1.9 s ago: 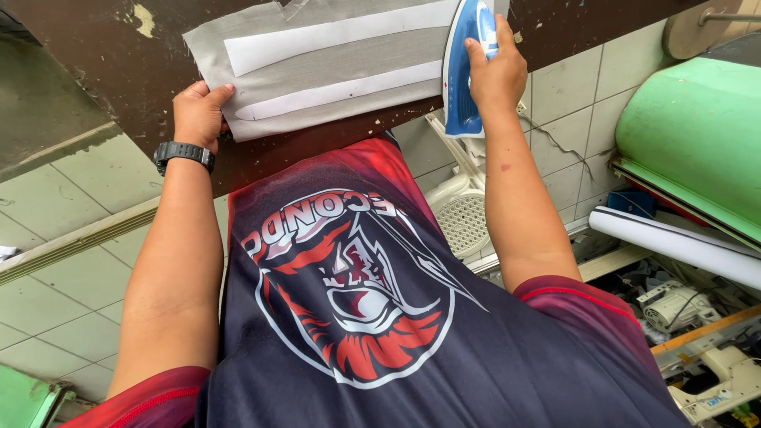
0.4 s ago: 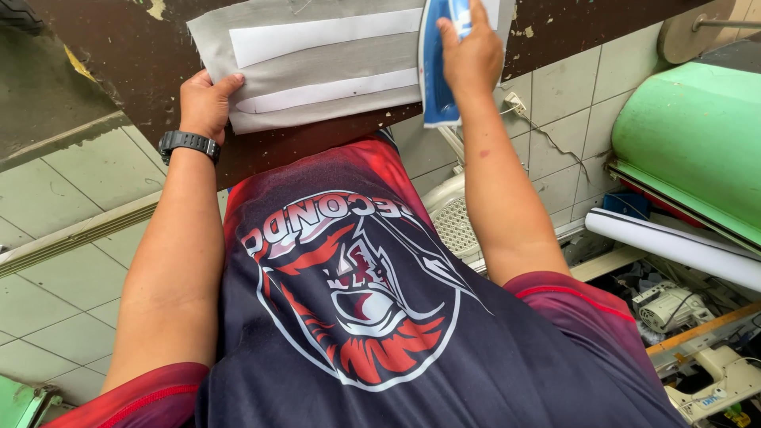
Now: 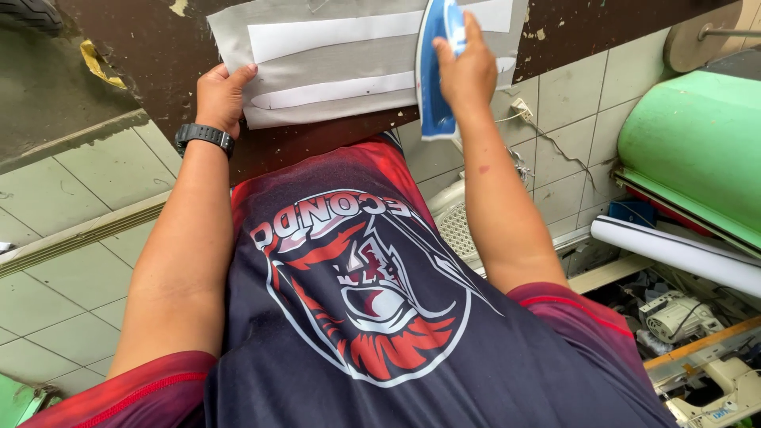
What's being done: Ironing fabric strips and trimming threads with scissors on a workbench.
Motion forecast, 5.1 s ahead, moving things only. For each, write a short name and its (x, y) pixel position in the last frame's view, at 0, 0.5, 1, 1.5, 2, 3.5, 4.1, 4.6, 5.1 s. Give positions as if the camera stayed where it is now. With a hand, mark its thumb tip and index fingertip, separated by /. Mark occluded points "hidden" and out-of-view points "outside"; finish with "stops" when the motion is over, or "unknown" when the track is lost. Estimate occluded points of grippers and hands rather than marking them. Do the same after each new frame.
blue and white clothes iron: (440, 69) (387, 74) (382, 83) (360, 67) (342, 78) (272, 81) (280, 87) (252, 93) (249, 91)
left hand: (255, 67)/(253, 71) (250, 67)/(253, 64) (260, 86)/(260, 87) (260, 102)/(260, 108) (261, 97)/(234, 116) (265, 126)/(260, 135) stops
right hand: (440, 39)/(468, 13) (378, 59)/(402, 28) (375, 76)/(392, 38) (349, 47)/(369, 10) (333, 71)/(346, 27) (258, 71)/(263, 23) (269, 83)/(272, 36) (233, 82)/(230, 31) (226, 76)/(214, 31)

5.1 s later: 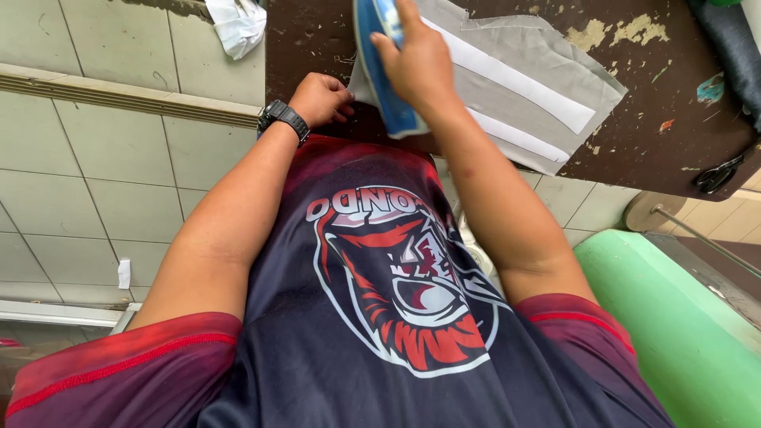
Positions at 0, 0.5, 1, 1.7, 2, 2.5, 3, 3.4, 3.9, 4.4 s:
blue and white clothes iron: (385, 62) (442, 107) (403, 81) (431, 104) (420, 97) (417, 94) (498, 129) (550, 158) (553, 158) (591, 172)
left hand: (353, 93)/(349, 102) (354, 93)/(350, 101) (353, 94)/(349, 102) (355, 94)/(350, 102) (355, 93)/(350, 102) (354, 94)/(350, 101) (347, 93)/(341, 101) (427, 149)/(433, 101) (419, 139)/(421, 93) (423, 117)/(428, 91)
right hand: (376, 37)/outside (413, 121)/(419, 84) (364, 90)/(372, 52) (400, 118)/(409, 82) (385, 109)/(395, 74) (380, 108)/(388, 70) (467, 143)/(478, 110) (520, 168)/(532, 140) (520, 165)/(535, 139) (574, 173)/(593, 151)

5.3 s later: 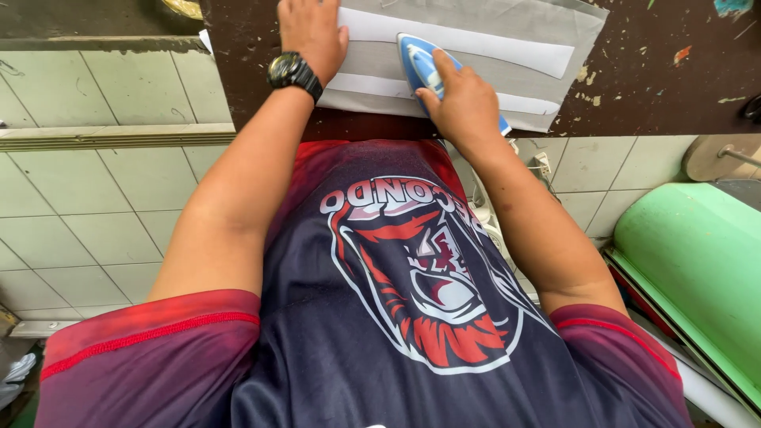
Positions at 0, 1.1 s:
blue and white clothes iron: (445, 86) (349, 48)
right hand: (420, 92)/(437, 52) (335, 34)/outside

